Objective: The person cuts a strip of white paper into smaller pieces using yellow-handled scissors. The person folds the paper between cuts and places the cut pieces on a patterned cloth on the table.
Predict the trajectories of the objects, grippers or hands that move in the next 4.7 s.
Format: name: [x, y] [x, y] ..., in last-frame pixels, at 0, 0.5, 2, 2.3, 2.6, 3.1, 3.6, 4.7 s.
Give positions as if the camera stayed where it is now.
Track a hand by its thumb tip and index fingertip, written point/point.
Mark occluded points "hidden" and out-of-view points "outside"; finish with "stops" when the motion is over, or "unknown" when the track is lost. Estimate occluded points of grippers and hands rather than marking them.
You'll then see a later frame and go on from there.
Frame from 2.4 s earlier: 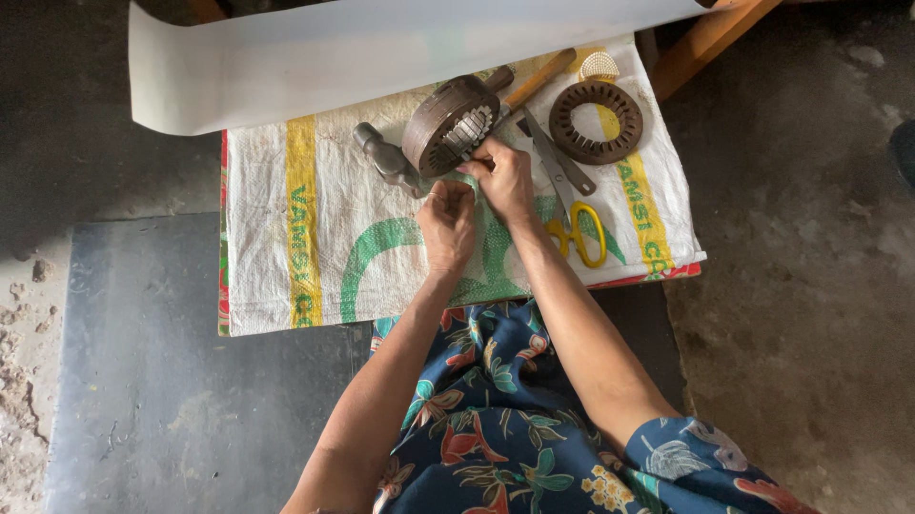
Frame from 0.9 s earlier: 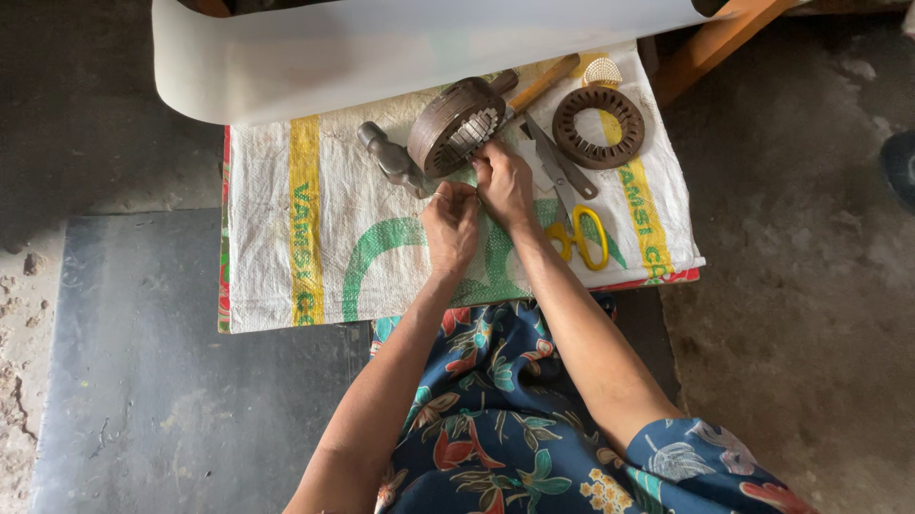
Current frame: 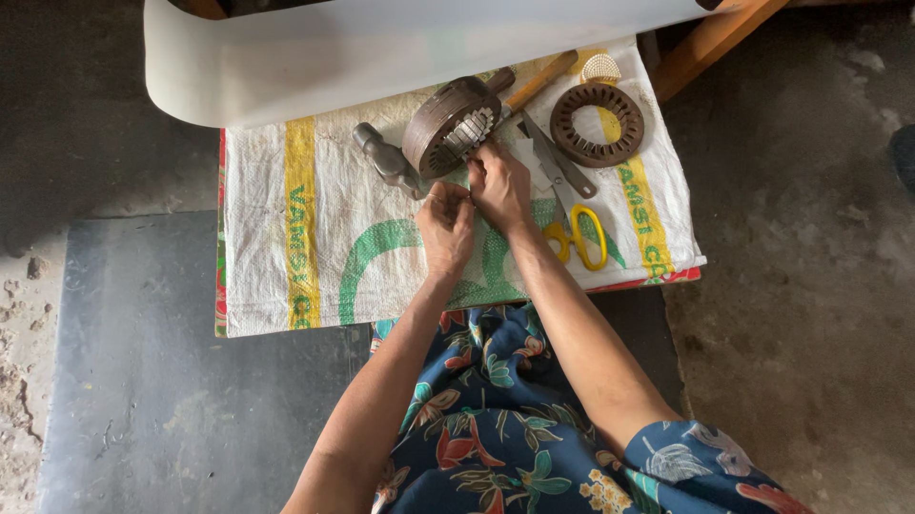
left hand: [466, 200]/[465, 197] [465, 200]/[465, 197] [450, 182]/[422, 176] [451, 185]/[405, 164] [450, 190]/[408, 167] [473, 212]/[459, 185] [488, 202]/[484, 198] [485, 192]/[485, 193]
right hand: [475, 163]/[480, 163] [471, 160]/[474, 161] [481, 171]/[476, 165] [479, 165]/[473, 167] [484, 161]/[477, 168] [509, 203]/[512, 201] [506, 192]/[503, 182] [495, 198]/[498, 194]

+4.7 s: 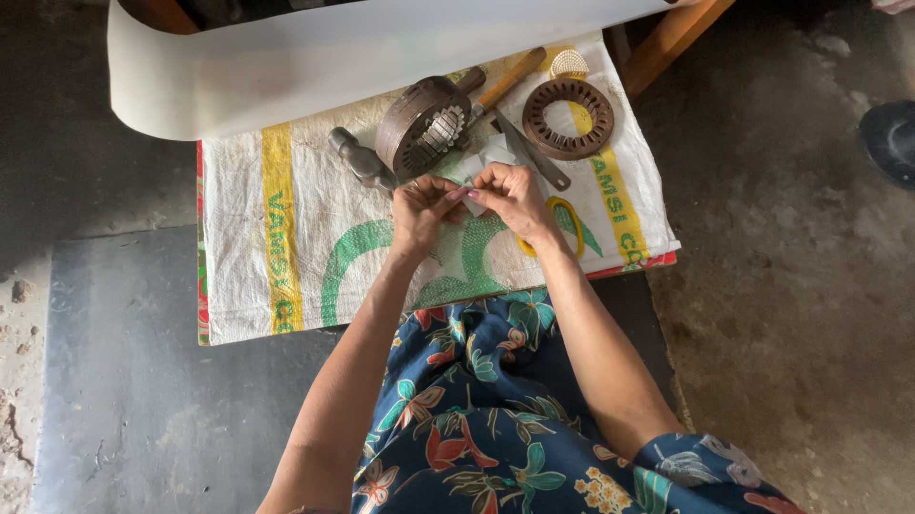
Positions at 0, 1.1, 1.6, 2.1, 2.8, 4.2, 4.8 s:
left hand: [460, 190]/[460, 190] [472, 206]/[468, 206] [474, 207]/[464, 209] [468, 201]/[457, 207] [467, 202]/[461, 203] [460, 183]/[463, 183] [464, 179]/[461, 185]

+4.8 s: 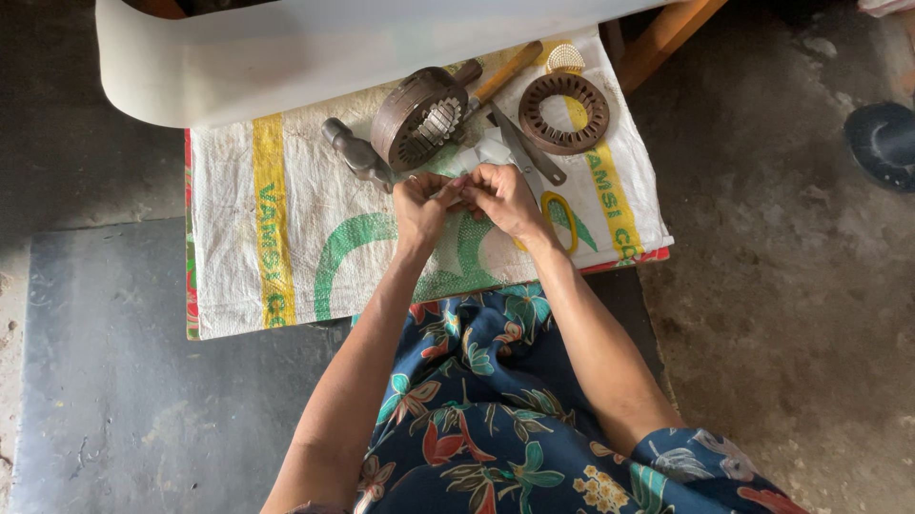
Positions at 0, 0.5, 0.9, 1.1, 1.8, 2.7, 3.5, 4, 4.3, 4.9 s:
flat metal blade: [528, 148] [528, 148] [528, 148] [528, 148] [528, 148] [523, 138] [522, 136] [521, 135] [499, 140] [497, 142]
left hand: [462, 179]/[459, 185] [462, 184]/[459, 185] [452, 183]/[450, 185] [453, 180]/[448, 186] [452, 178]/[446, 186] [466, 190]/[457, 193] [450, 191]/[449, 186] [467, 225]/[463, 201] [456, 219]/[459, 210] [458, 224]/[460, 209]
right hand: [464, 192]/[464, 195] [468, 193]/[464, 193] [460, 193]/[460, 191] [461, 194]/[461, 189] [459, 190]/[460, 187] [541, 147]/[544, 147] [549, 169]/[555, 156] [503, 175]/[505, 167] [482, 179]/[489, 166] [475, 182]/[484, 165]

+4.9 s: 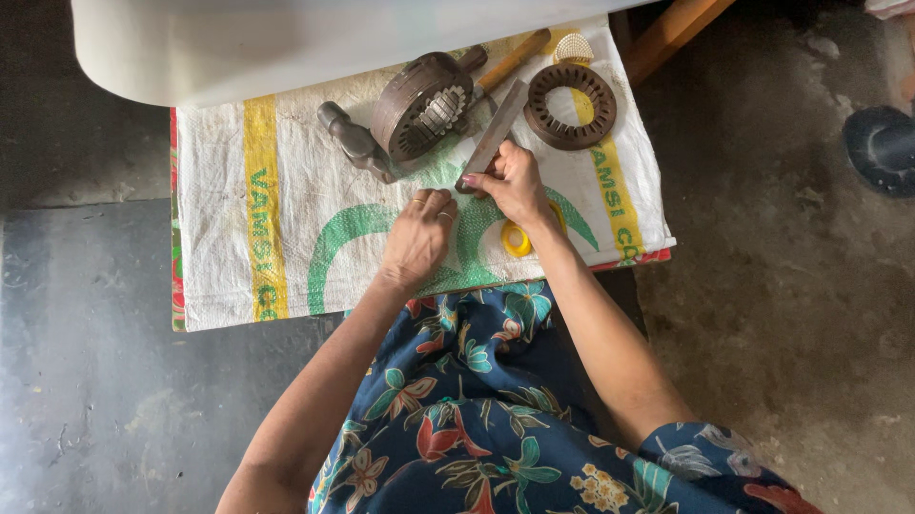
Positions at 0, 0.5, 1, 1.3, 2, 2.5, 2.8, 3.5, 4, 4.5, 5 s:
flat metal blade: [492, 137] [490, 127] [483, 135] [481, 134] [478, 132] [475, 131] stops
left hand: [449, 219]/[451, 204] [455, 224]/[459, 196] [459, 223]/[458, 195] [461, 222]/[460, 194] stops
right hand: [468, 177]/[477, 160] [470, 168]/[480, 154] [459, 174]/[479, 163] [457, 175]/[471, 153] [456, 172]/[474, 155] [455, 169]/[472, 157] [454, 170]/[473, 156] [454, 171]/[472, 155] [452, 170]/[474, 155] stops

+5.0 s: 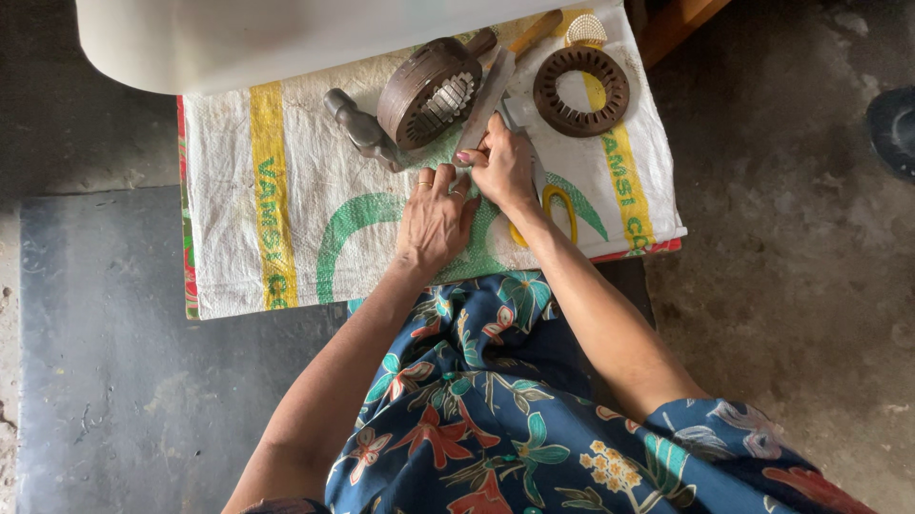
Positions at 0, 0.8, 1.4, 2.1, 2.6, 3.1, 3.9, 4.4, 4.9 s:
flat metal blade: [485, 109] [497, 129] [501, 143] [493, 170] [495, 163] [493, 166] [492, 172] [493, 178] [516, 150]
small translucent white paper piece: [460, 171] [463, 181] [463, 181] [464, 184] [464, 181] [461, 185] [462, 187] [463, 190] [466, 180]
left hand: [475, 205]/[465, 178] [465, 205]/[446, 142] [470, 209]/[449, 131] [469, 209]/[433, 131] [479, 218]/[436, 130] [477, 213]/[428, 129] [491, 225]/[431, 136] stops
right hand: [462, 150]/[483, 135] [475, 161]/[482, 157] [478, 168]/[473, 161] [493, 174]/[475, 166] [488, 169]/[476, 167] [486, 171]/[478, 168] [491, 174]/[478, 170] [496, 176]/[479, 172] [479, 170]/[481, 171]

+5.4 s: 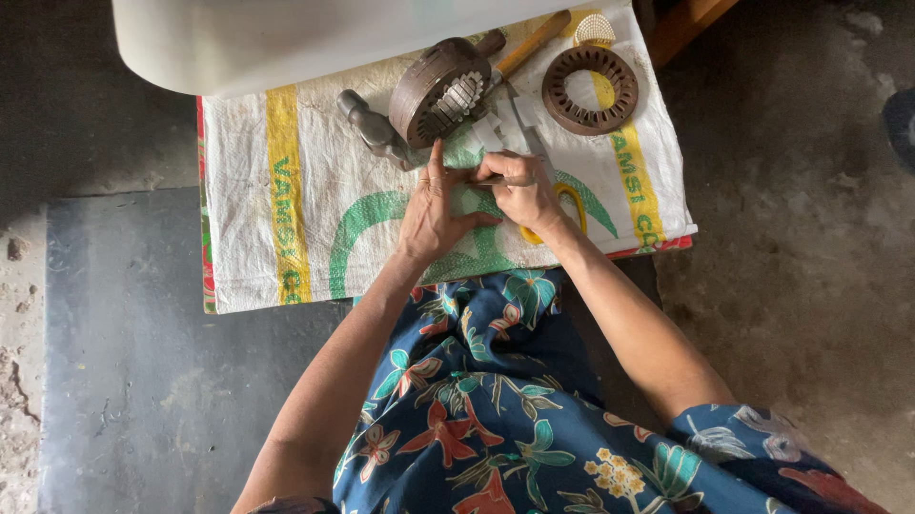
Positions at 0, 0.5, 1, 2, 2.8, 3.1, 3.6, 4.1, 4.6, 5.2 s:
flat metal blade: [505, 180] [527, 120] [504, 114] stops
small translucent white paper piece: [469, 183] [463, 165] [451, 165] [473, 156] [471, 165] [471, 167] [471, 171] [475, 172] [475, 162] [467, 168]
left hand: [493, 224]/[429, 139] [460, 211]/[438, 143] [442, 205]/[432, 145] [459, 162]/[457, 152] [467, 165]/[466, 166] [472, 168]/[469, 169] [474, 168]/[468, 173] [466, 166]/[458, 175] [473, 173]/[459, 158] [462, 161]/[462, 160]
right hand: [499, 178]/[485, 174] [496, 157]/[516, 142] [457, 179]/[451, 160] [474, 162]/[471, 152] [473, 163]/[472, 161] [475, 167]/[472, 166] [477, 167]/[471, 165] [476, 163]/[466, 161] [472, 154]/[475, 161] [472, 153]/[475, 157]

